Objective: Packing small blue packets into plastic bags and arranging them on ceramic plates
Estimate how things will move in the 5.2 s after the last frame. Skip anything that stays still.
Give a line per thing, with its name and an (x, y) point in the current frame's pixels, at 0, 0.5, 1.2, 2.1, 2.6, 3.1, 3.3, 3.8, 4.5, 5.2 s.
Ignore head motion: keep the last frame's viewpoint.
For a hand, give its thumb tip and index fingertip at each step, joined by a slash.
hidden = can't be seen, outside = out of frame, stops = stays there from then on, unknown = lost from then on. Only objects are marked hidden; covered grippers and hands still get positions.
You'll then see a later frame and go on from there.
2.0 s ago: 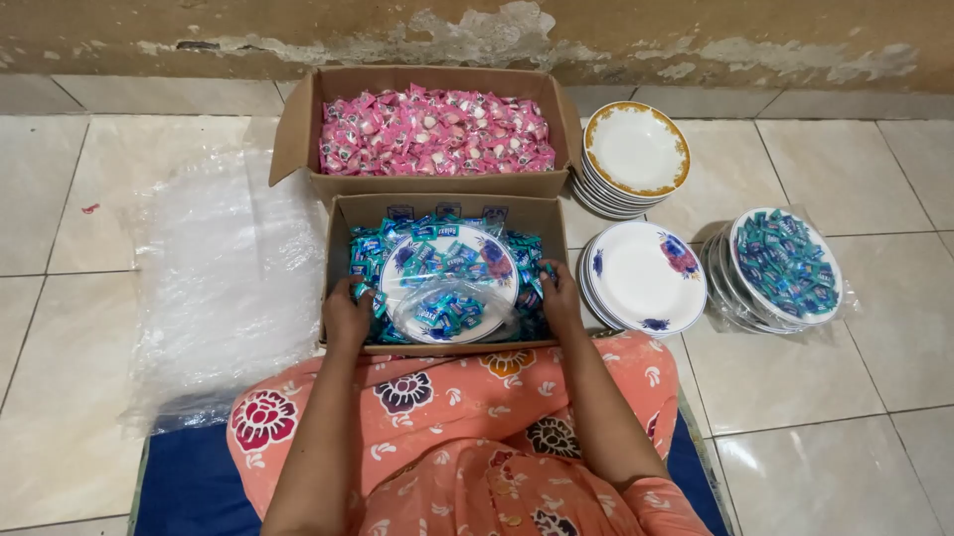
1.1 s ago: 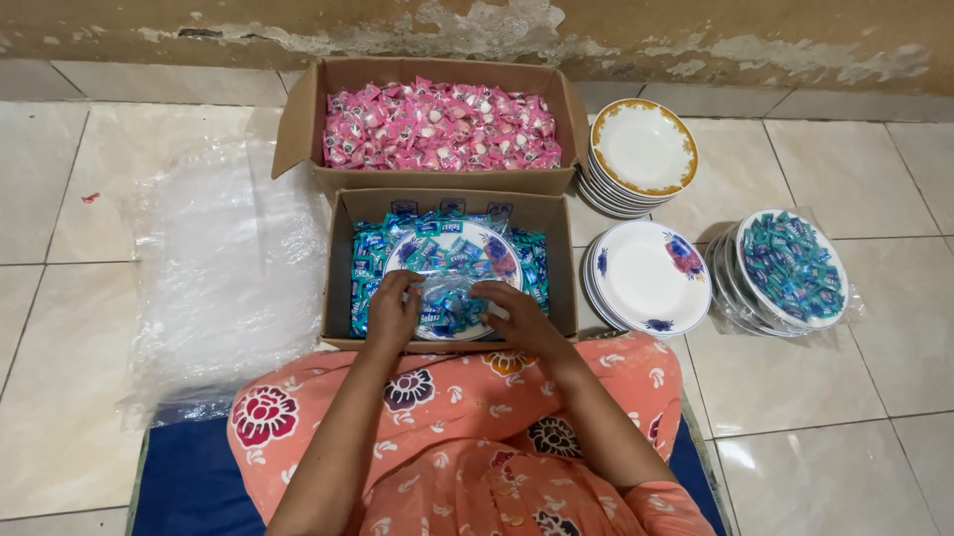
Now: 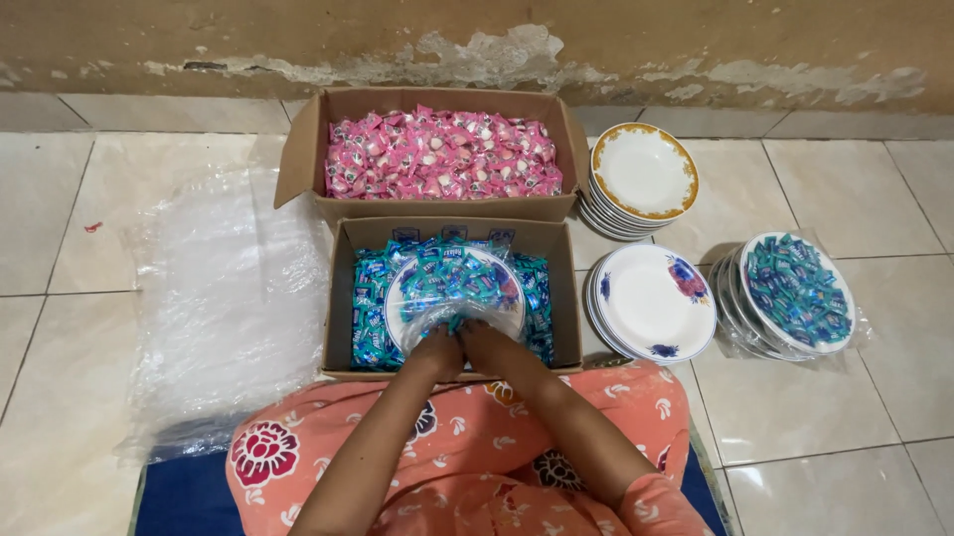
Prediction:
handful of blue packets: hidden hidden hidden hidden (560, 307) (455, 346) stops
left hand: (465, 356)/(454, 333) (455, 350)/(443, 336) (457, 353)/(460, 352) (372, 333)/(373, 339) (368, 340)/(374, 327) (355, 326)/(364, 305) (389, 338)/(401, 322) (380, 317)/(376, 284) (379, 350)/(378, 352) (394, 327)/(402, 317)
right hand: (466, 353)/(455, 334) (467, 351)/(453, 323) (470, 343)/(457, 336) (532, 337)/(527, 331) (556, 297)/(556, 288) (498, 334)/(486, 326) (512, 325)/(502, 315) (537, 321)/(531, 305) (525, 347)/(521, 343) (528, 320)/(533, 292)

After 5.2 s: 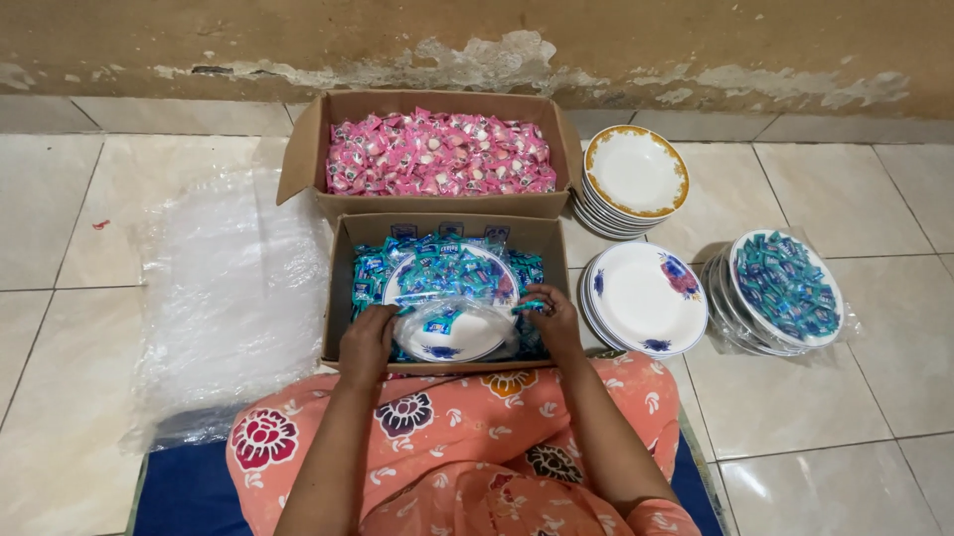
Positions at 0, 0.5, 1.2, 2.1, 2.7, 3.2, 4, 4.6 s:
handful of blue packets: (531, 305) (454, 322) (454, 322) (454, 322) (454, 322) (454, 322) hidden hidden
handful of blue packets: hidden hidden hidden (529, 302) (528, 308) (528, 313) (490, 327) (463, 337)
handful of blue packets: hidden hidden hidden hidden (368, 311) (369, 306) (455, 332) (437, 331)
left hand: (391, 319)/(399, 310) (433, 332)/(442, 328) (409, 371)/(393, 365) (360, 328)/(364, 314) (362, 317)/(364, 300) (362, 310)/(365, 295) (460, 337)/(470, 319) (399, 365)/(392, 359)
right hand: (522, 313)/(527, 286) (496, 316)/(495, 293) (513, 367)/(516, 355) (532, 309)/(529, 295) (510, 359)/(513, 345) (521, 316)/(527, 309) (479, 325)/(477, 316) (519, 359)/(527, 353)

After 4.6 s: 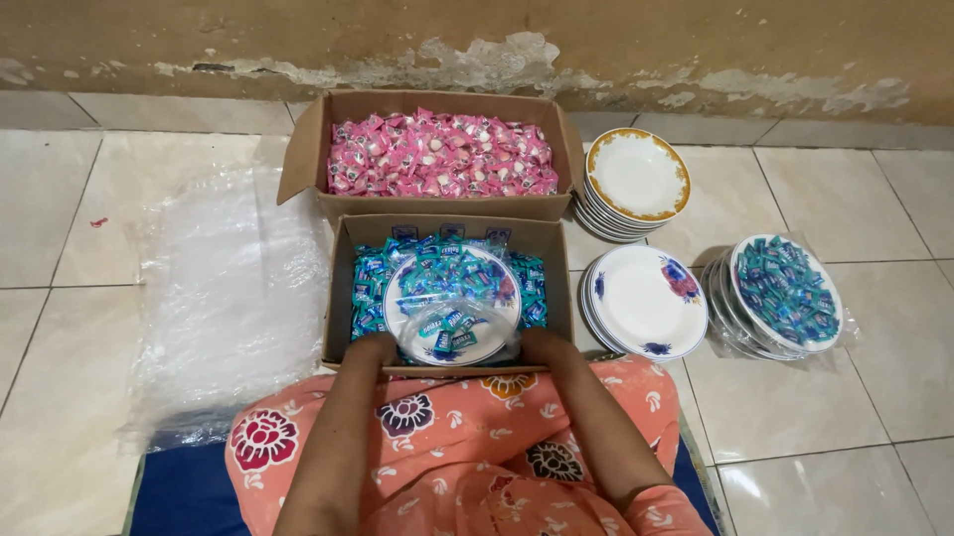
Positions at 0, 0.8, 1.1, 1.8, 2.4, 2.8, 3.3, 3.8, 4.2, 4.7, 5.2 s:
handful of blue packets: hidden (541, 297) (544, 299) (461, 323) (462, 326) (462, 326) hidden hidden hidden hidden hidden
left hand: (397, 365)/(390, 359) (384, 354)/(384, 341) (380, 357)/(377, 352) (371, 329)/(369, 333) (382, 369)/(382, 361) (378, 337)/(378, 341) (433, 328)/(440, 317) (427, 320)/(432, 301) (410, 323)/(399, 294) (386, 352)/(383, 342) (366, 323)/(379, 303)
right hand: (518, 360)/(526, 354) (547, 300)/(540, 282) (544, 298)/(541, 281) (477, 323)/(463, 314) (514, 360)/(521, 351) (514, 353)/(524, 350) (524, 330)/(526, 323) (486, 340)/(482, 334) (528, 287)/(524, 277) (523, 359)/(528, 354) (540, 307)/(538, 302)

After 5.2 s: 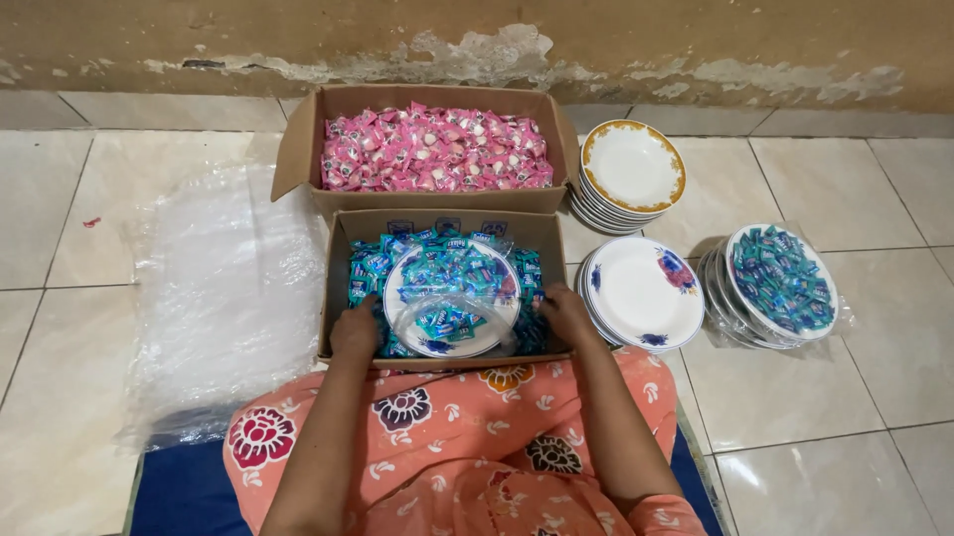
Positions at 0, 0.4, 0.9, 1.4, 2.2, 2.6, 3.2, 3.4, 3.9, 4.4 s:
handful of blue packets: (376, 310) (360, 293) (440, 312) hidden hidden hidden hidden hidden hidden hidden
handful of blue packets: (538, 304) (542, 290) (491, 306) hidden hidden hidden hidden hidden hidden hidden
handful of blue packets: hidden hidden hidden hidden hidden hidden hidden (530, 309) (451, 327) (443, 317)
left hand: (363, 320)/(376, 300) (365, 297)/(358, 286) (435, 311)/(449, 297) (406, 362)/(392, 334) (404, 361)/(387, 353) (391, 352)/(383, 349) (373, 328)/(376, 330) stops
right hand: (537, 302)/(535, 297) (539, 301)/(541, 291) (498, 312)/(491, 296) (512, 342)/(518, 343) (511, 357)/(519, 348) (513, 350)/(520, 345) (529, 324)/(523, 325) (536, 315)/(530, 305) (464, 338)/(450, 323) (441, 351)/(429, 331)

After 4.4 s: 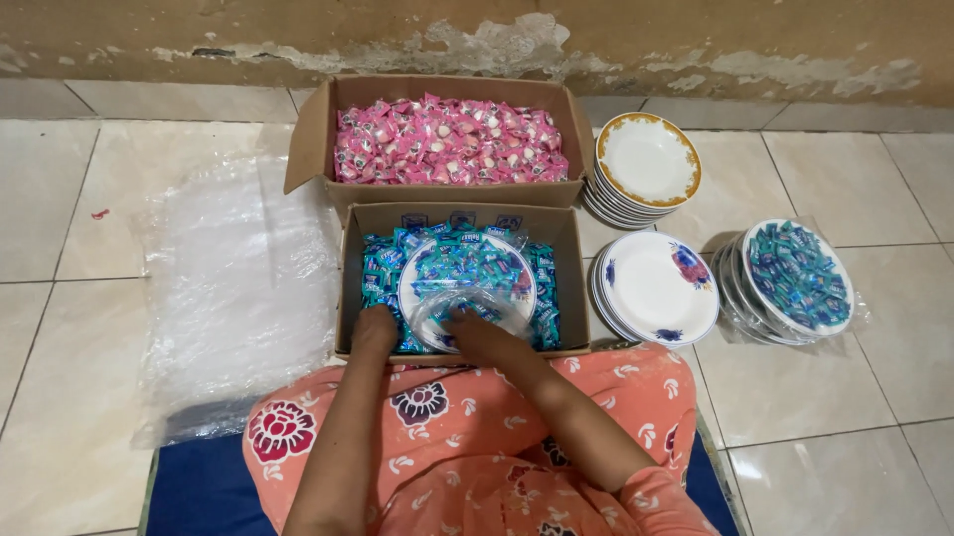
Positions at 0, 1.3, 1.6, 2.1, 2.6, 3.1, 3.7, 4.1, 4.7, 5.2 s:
handful of blue packets: hidden hidden hidden hidden hidden hidden hidden hidden (390, 296) (467, 327)
left hand: (384, 322)/(386, 326) (455, 320)/(461, 316) (451, 325)/(467, 304) (395, 353)/(393, 340) (397, 335)/(389, 338) (397, 345)/(392, 340) (389, 325)/(402, 325) (391, 329)/(400, 320) (388, 299)/(395, 284) (462, 337)/(473, 323)
right hand: (455, 346)/(442, 327) (552, 286)/(546, 273) (539, 304)/(536, 300) (529, 350)/(537, 342) (525, 355)/(534, 341) (535, 327)/(527, 320) (483, 326)/(468, 307) (463, 341)/(477, 330) (453, 344)/(452, 318) (534, 288)/(524, 274)

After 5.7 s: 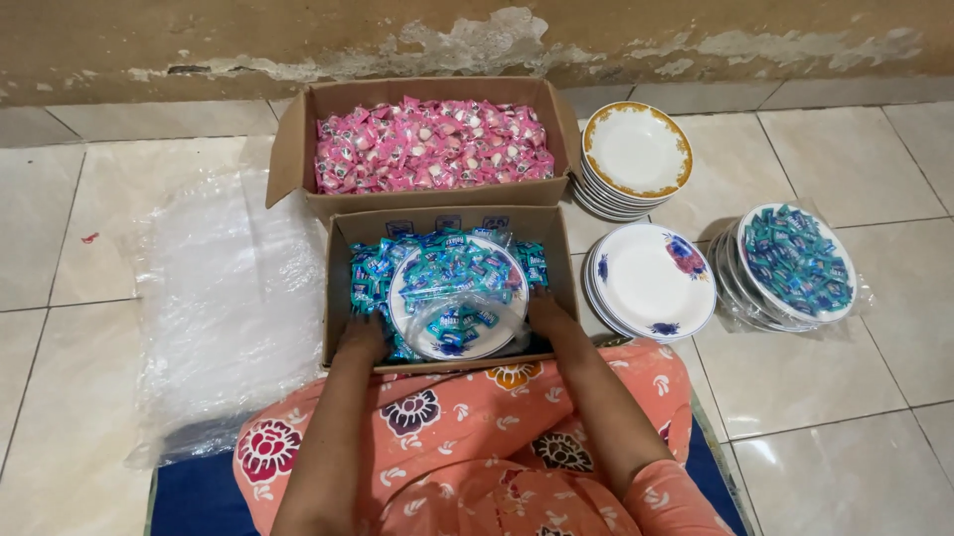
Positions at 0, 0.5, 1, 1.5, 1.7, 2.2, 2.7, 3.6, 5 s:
handful of blue packets: hidden hidden hidden (520, 288) (457, 322) (453, 328) hidden hidden hidden
handful of blue packets: hidden hidden hidden (377, 320) (377, 319) (377, 317) (381, 310) (464, 323) (457, 325)
left hand: (391, 349)/(377, 312) (386, 354)/(383, 350) (367, 328)/(370, 328) (373, 328)/(378, 318) (375, 327)/(381, 316) (375, 326)/(379, 315) (379, 320)/(378, 305) (452, 336)/(457, 318) (379, 342)/(378, 345)
right hand: (533, 315)/(519, 295) (523, 342)/(526, 337) (536, 311)/(532, 305) (520, 294)/(522, 271) (468, 341)/(455, 334) (461, 343)/(462, 336) (441, 347)/(435, 332) (531, 289)/(521, 280) (532, 328)/(529, 329)

